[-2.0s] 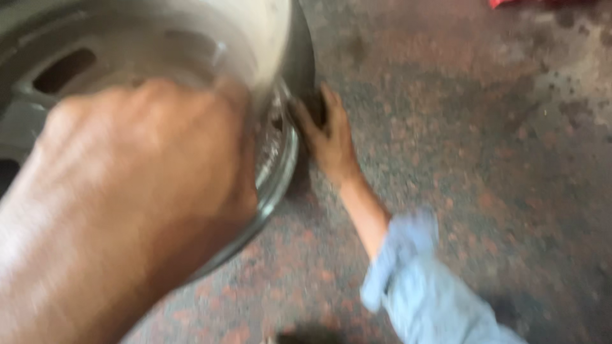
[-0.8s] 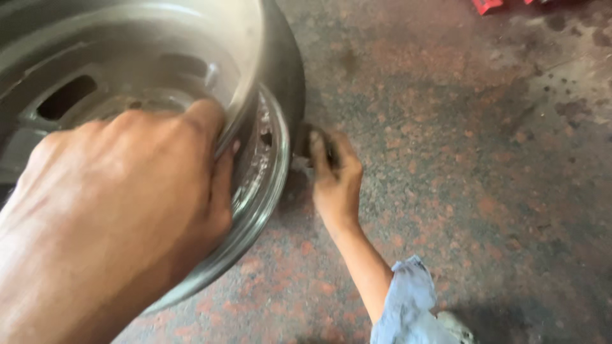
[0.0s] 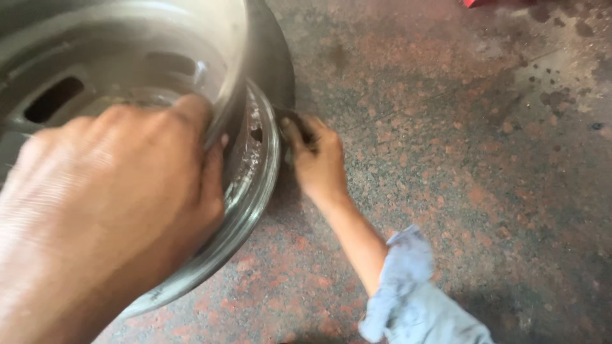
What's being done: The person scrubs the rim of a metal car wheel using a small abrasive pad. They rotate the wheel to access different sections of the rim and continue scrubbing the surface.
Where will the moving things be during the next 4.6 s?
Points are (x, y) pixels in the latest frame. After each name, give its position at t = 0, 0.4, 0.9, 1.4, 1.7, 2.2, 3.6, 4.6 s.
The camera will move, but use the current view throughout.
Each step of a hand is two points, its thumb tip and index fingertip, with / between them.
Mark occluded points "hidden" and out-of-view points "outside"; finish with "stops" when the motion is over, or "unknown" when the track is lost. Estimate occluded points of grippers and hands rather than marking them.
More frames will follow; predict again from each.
steel car wheel rim: (134, 103) (123, 135) (135, 141) (166, 137) (151, 138) outside outside outside
small brown abrasive pad: (292, 124) (320, 132) hidden hidden hidden (179, 75) (24, 174) (170, 135)
left hand: (208, 150)/(174, 164) (257, 197)/(255, 159) (279, 246)/(273, 202) (253, 247)/(239, 240) (197, 258)/(179, 253) (44, 271)/(15, 265) outside outside
right hand: (293, 134)/(286, 124) (323, 108)/(300, 113) (322, 143)/(304, 142) (316, 127)/(303, 123) (307, 118)/(297, 108) (176, 50)/(176, 48) (6, 165)/(18, 167) (160, 134)/(158, 127)

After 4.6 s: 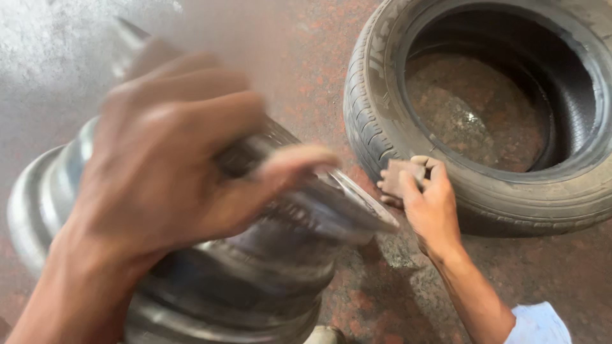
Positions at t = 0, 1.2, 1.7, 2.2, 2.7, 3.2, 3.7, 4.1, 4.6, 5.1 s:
steel car wheel rim: (225, 239) (262, 184) (442, 141) (417, 168) (488, 200) (460, 207) (453, 211) (427, 206) (434, 210) (431, 204)
small brown abrasive pad: (402, 178) (402, 165) outside outside outside outside (455, 342) (463, 343) outside outside
left hand: (303, 163)/(227, 148) (125, 164)/(116, 76) (255, 103)/(275, 19) (373, 167)/(387, 111) outside/(422, 284) outside/(388, 291) (422, 342)/(381, 280) (404, 335)/(366, 276) outside/(364, 288) outside/(369, 286)
right hand: (401, 172)/(401, 162) (404, 156)/(395, 162) outside outside outside/(604, 331) (444, 336)/(444, 328) (457, 326)/(458, 326) (453, 324)/(450, 329) (451, 327)/(454, 325) (432, 327)/(439, 327)

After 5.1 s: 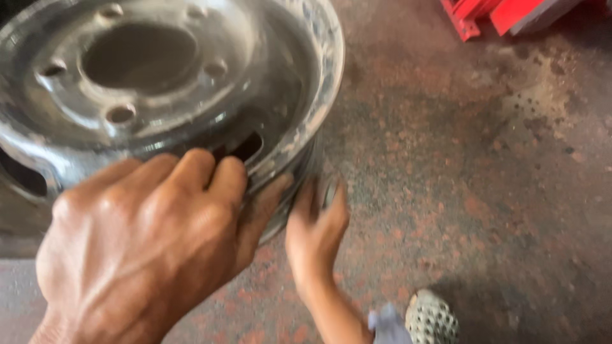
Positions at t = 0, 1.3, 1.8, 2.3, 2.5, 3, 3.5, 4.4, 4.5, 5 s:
steel car wheel rim: (153, 105) (153, 119) (144, 125) (148, 116) (157, 122) (162, 124) (167, 119) (144, 116) (151, 113) (166, 112)
small brown abrasive pad: (326, 191) (322, 137) (313, 176) (323, 150) (326, 142) (328, 144) (331, 146) hidden hidden hidden
left hand: (269, 199)/(204, 202) (256, 191)/(173, 199) (266, 187)/(182, 194) (272, 190)/(194, 197) (273, 192)/(194, 192) (279, 187)/(204, 196) (276, 191)/(198, 200) (274, 192)/(200, 195) (273, 190)/(201, 195) (269, 189)/(198, 198)
right hand: (313, 179)/(321, 174) (310, 181)/(311, 134) (322, 182)/(309, 166) (327, 189)/(316, 162) (327, 178)/(320, 150) (322, 204)/(314, 177) (330, 196)/(324, 154) (327, 160)/(320, 124) (324, 163)/(322, 124) (314, 192)/(323, 151)

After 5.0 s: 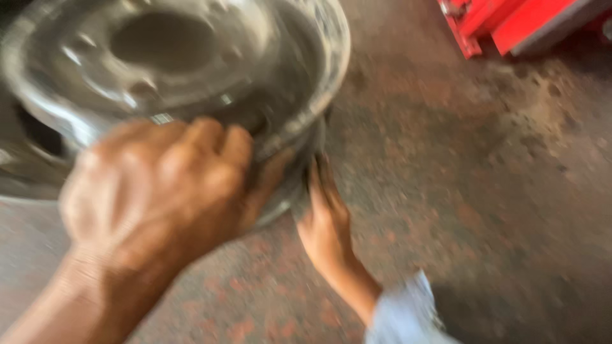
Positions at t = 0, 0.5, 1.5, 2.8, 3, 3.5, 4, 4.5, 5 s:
steel car wheel rim: (172, 86) (176, 88) (174, 99) (163, 96) (153, 95) (162, 98) (149, 96) (157, 101) (144, 106)
small brown abrasive pad: hidden hidden hidden (325, 125) (323, 171) (326, 128) (317, 170) (322, 134) (322, 153)
left hand: (263, 168)/(194, 172) (268, 174)/(194, 173) (261, 172)/(189, 168) (258, 168)/(181, 165) (258, 167)/(179, 173) (258, 173)/(186, 174) (254, 178)/(182, 175) (262, 169)/(190, 171) (260, 170)/(180, 181)
right hand: (305, 184)/(316, 144) (300, 172)/(317, 132) (268, 212)/(318, 154) (315, 163)/(312, 123) (315, 187)/(311, 145) (309, 168)/(312, 119) (305, 190)/(309, 147) (313, 171)/(312, 129) (309, 187)/(313, 139)

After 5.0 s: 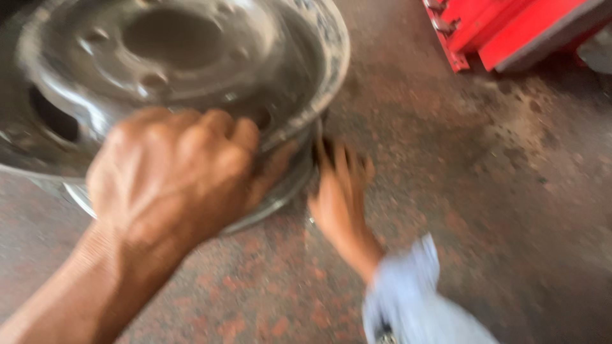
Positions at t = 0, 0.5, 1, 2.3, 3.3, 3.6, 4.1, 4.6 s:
steel car wheel rim: (177, 86) (181, 83) (208, 73) (197, 71) (190, 75) (185, 75) (197, 73) (202, 78)
small brown abrasive pad: (324, 150) (331, 134) (343, 100) (319, 157) (315, 173) (320, 160) (316, 179) (342, 139)
left hand: (275, 154)/(201, 159) (284, 145)/(208, 153) (284, 145)/(211, 141) (279, 158)/(209, 150) (278, 160)/(209, 151) (281, 159)/(212, 153) (283, 165)/(215, 150) (288, 159)/(214, 157)
right hand: (310, 183)/(317, 136) (325, 123)/(317, 121) (321, 109)/(321, 109) (306, 156)/(307, 159) (303, 160)/(305, 156) (310, 152)/(318, 146) (296, 179)/(305, 175) (321, 146)/(326, 144)

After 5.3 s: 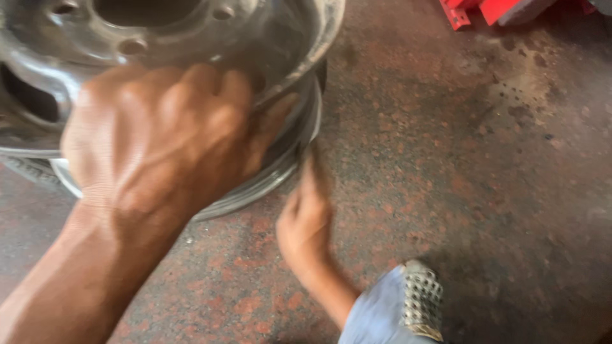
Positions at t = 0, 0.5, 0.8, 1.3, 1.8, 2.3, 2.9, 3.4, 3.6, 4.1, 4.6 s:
steel car wheel rim: (172, 53) (164, 63) (168, 92) (136, 62) (173, 65) (180, 65) (181, 69) (184, 69) (183, 63) (189, 73) (193, 68)
small brown abrasive pad: (306, 153) (131, 316) (196, 263) (288, 188) (234, 222) (269, 193) (270, 200) (271, 205) (253, 209) (273, 191) (270, 195)
left hand: (284, 113)/(201, 122) (284, 110)/(219, 105) (278, 80)/(258, 93) (227, 86)/(185, 120) (251, 92)/(198, 116) (253, 85)/(203, 116) (282, 112)/(208, 113) (270, 94)/(214, 101) (271, 91)/(206, 110) (269, 92)/(204, 119) (265, 93)/(212, 100)
right hand: (296, 190)/(307, 154) (277, 225)/(269, 215) (152, 305)/(143, 300) (317, 184)/(305, 192) (257, 225)/(258, 195) (257, 212)/(292, 171) (265, 202)/(299, 166) (262, 213)/(281, 174) (258, 217)/(266, 190) (262, 208)/(282, 175) (267, 210)/(277, 183)

